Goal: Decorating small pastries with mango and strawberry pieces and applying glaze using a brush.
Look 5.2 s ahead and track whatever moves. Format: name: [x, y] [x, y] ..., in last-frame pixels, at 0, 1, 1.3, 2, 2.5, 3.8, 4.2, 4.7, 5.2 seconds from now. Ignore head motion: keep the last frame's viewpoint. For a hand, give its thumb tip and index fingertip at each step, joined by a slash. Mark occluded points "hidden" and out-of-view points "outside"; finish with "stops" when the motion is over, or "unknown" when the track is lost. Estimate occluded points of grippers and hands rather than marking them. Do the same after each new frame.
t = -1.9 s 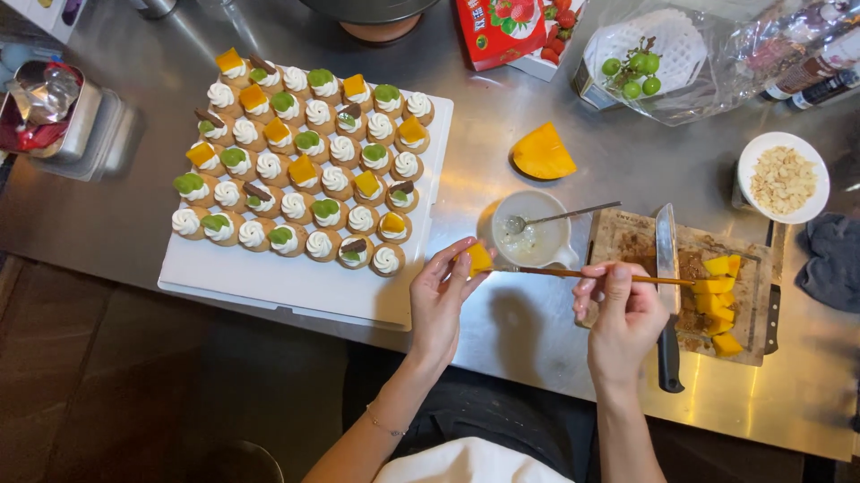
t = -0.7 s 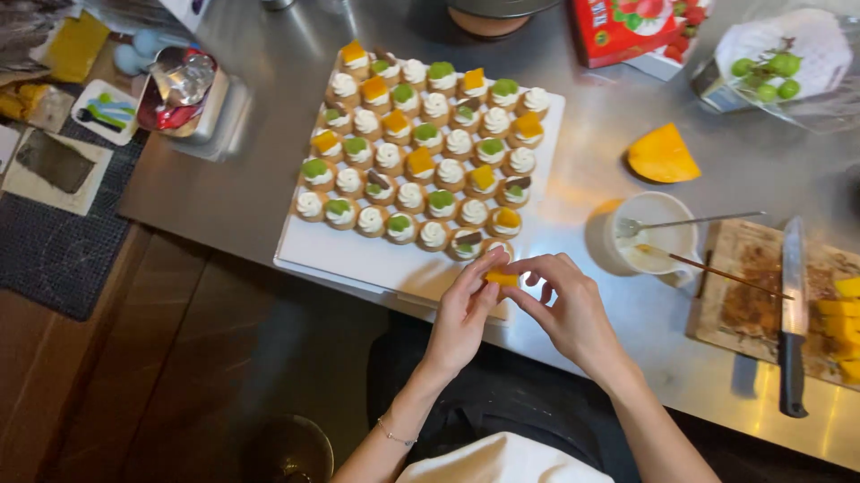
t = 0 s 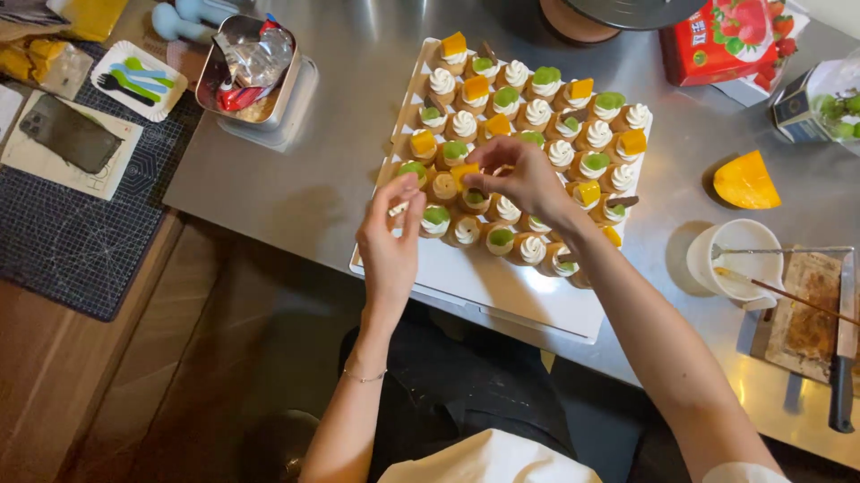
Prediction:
thin wooden glaze brush: [793, 297] [793, 297] [793, 297] [793, 297] [793, 297] [793, 297] [823, 306] outside outside
square mango piece: [465, 174] [442, 182] [454, 190] stops
square mango piece: hidden hidden hidden hidden outside outside [726, 340] [713, 333] [678, 348]
left hand: [424, 201]/[416, 181] [345, 213]/[336, 201] [340, 218]/[335, 205] [561, 251]/[572, 224] [819, 342]/[810, 327] outside [738, 351]/[728, 325] [721, 351]/[721, 317] [696, 366]/[694, 337]
right hand: [469, 181]/[471, 167] [451, 184]/[446, 171] [457, 170]/[456, 151] outside outside outside [807, 293]/[776, 289] outside outside/[818, 345]

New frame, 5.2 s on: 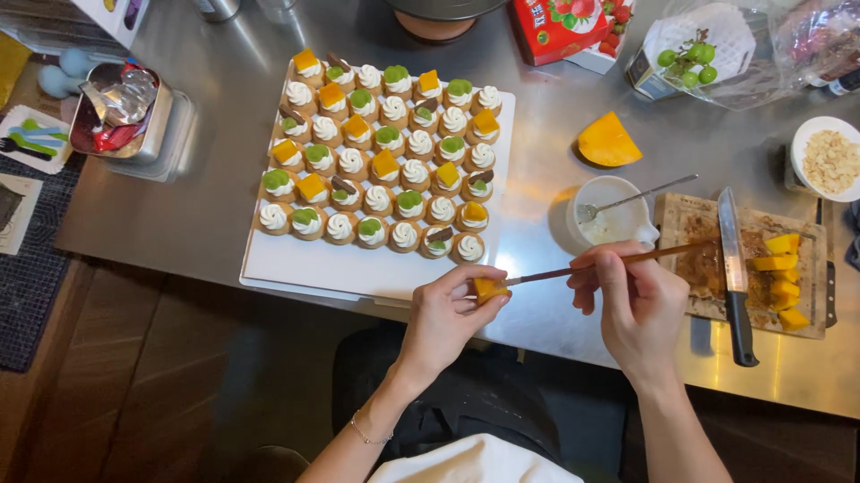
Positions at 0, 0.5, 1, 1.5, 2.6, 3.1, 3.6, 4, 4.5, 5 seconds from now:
thin wooden glaze brush: [605, 263] [567, 329] [663, 251] [639, 242] [650, 238] stops
square mango piece: [489, 288] [450, 290] [444, 296] [429, 278] [433, 237] [469, 171] [465, 187] [420, 209] [411, 224] [405, 225]
left hand: [505, 301]/[502, 276] [454, 307]/[458, 279] [433, 291]/[453, 280] [413, 286]/[425, 266] [258, 293]/[261, 278] [209, 302]/[206, 286] [225, 281]/[220, 264] [222, 291]/[217, 275] stops
right hand: [605, 250]/[582, 260] [577, 315]/[557, 314] [693, 248]/[666, 250] [682, 236]/[661, 269] [439, 242]/[440, 223] [473, 184]/[480, 164] [469, 200]/[472, 183] [423, 219]/[422, 206] [410, 236]/[402, 219] [410, 238]/[402, 224]

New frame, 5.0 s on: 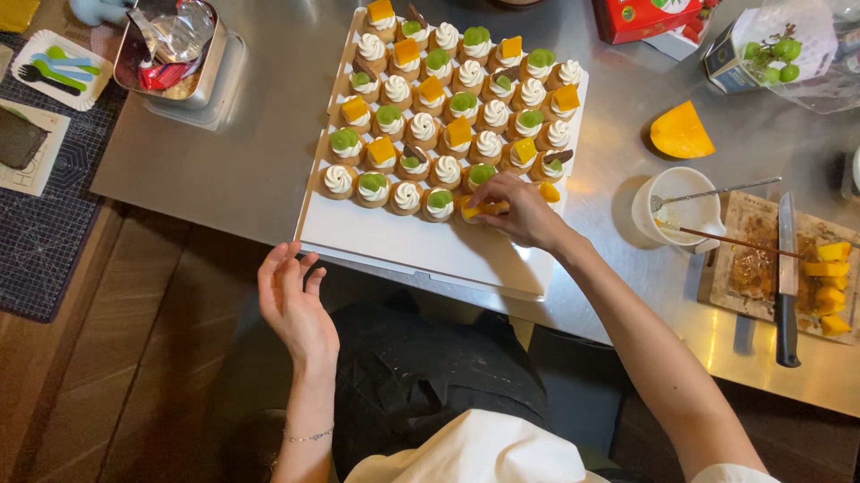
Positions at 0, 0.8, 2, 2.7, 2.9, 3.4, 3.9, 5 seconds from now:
left hand: [290, 263]/[284, 248] [292, 255]/[290, 240] [286, 392]/[300, 363] [56, 334]/[82, 305] [48, 319]/[72, 295] [163, 308]/[189, 288] [206, 298]/[224, 274] [356, 229]/[362, 206]
right hand: [480, 222]/[474, 206] [535, 200]/[541, 174] [709, 433]/[674, 380] [569, 362]/[554, 322] [533, 380]/[522, 342] [555, 424]/[547, 384] [616, 356]/[593, 323] [688, 329]/[683, 316]

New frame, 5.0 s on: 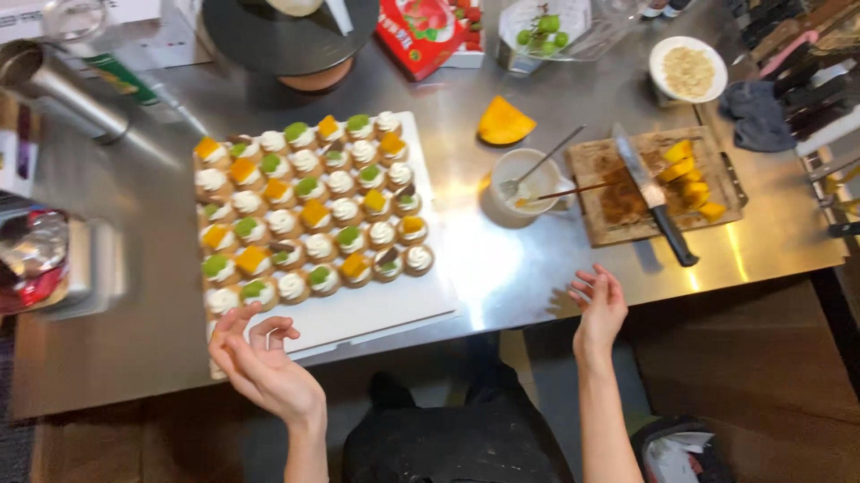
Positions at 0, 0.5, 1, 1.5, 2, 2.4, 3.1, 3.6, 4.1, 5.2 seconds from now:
thin wooden glaze brush: [564, 193] [564, 193] [564, 193] [564, 193] [564, 193] [564, 193] [564, 193] [564, 193] [604, 171] [587, 181]
small mango piece: hidden hidden hidden [700, 199] [695, 203] [707, 200] [719, 162] [577, 219] [481, 230] [488, 202]
left hand: [229, 338]/[233, 315] [465, 240]/[456, 228] [522, 199]/[511, 188] [547, 192]/[536, 182] [569, 187]/[556, 176] [579, 189]/[562, 180] [633, 185]/[642, 186] [583, 221]/[586, 207] [468, 224]/[478, 222] [476, 205]/[481, 196]
right hand: [603, 276]/[597, 266] [704, 162]/[718, 142] [677, 193]/[705, 182] [691, 201]/[710, 186] [683, 205]/[704, 190] [693, 207]/[713, 186] [721, 176]/[720, 135] [636, 188]/[630, 193] [616, 166]/[601, 175] [607, 173]/[586, 180]

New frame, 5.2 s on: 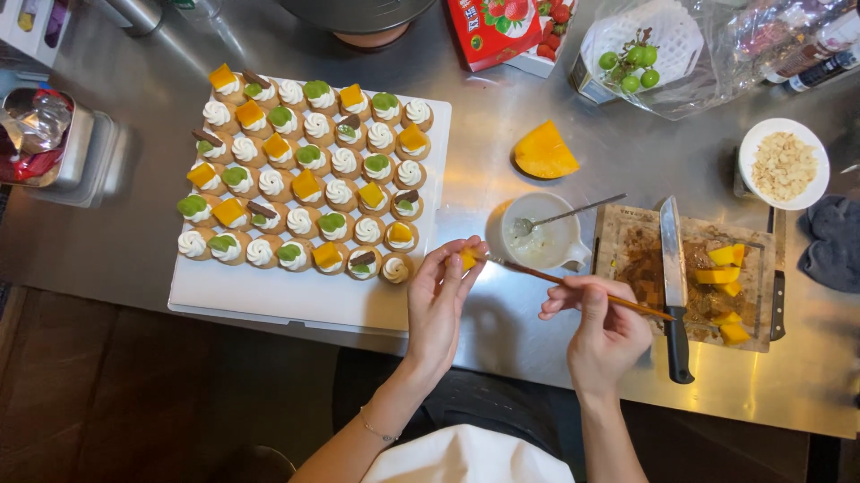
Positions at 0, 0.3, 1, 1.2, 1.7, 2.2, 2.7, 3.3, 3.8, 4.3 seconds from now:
thin wooden glaze brush: [578, 286] [623, 254] [621, 262] [621, 262] [621, 262] [621, 262] [621, 262] [621, 262] hidden hidden
small mango piece: [469, 258] [435, 259] [334, 207] [325, 185] [360, 142] [360, 153] [348, 153] hidden hidden hidden
left hand: [453, 257]/[466, 247] [424, 257]/[440, 242] [332, 215]/[332, 172] [316, 195]/[314, 151] [353, 144]/[354, 131] [346, 158]/[350, 152] [332, 149]/[333, 170] [507, 260]/[559, 256] outside outside
right hand: [602, 287]/[581, 280] [649, 255]/[626, 255] [337, 219]/[340, 199] [322, 201]/[325, 178] [358, 153]/[361, 138] [363, 165]/[361, 148] [357, 164]/[351, 144] outside outside outside

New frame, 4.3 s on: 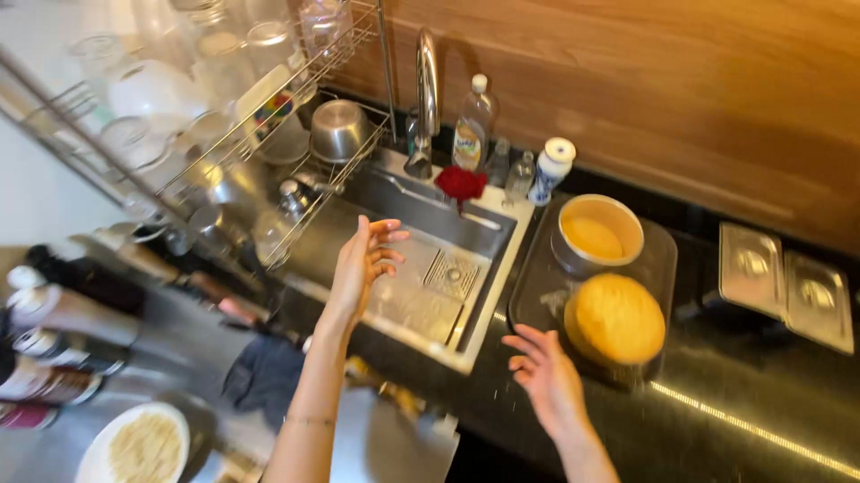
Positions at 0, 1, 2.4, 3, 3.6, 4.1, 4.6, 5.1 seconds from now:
white paper tissue: hidden hidden hidden hidden outside outside [521, 447] outside
chrome faucet handle: [417, 166] [417, 166] hidden [417, 191] hidden hidden hidden hidden
left hand: [360, 221]/[395, 226] [431, 338]/[439, 344] [446, 314]/[448, 314] [354, 218]/[373, 240] unknown
right hand: [556, 335]/[521, 331] [441, 338]/[438, 337] [453, 301]/[450, 302] [450, 336]/[448, 334] outside outside [548, 447]/[502, 465] outside

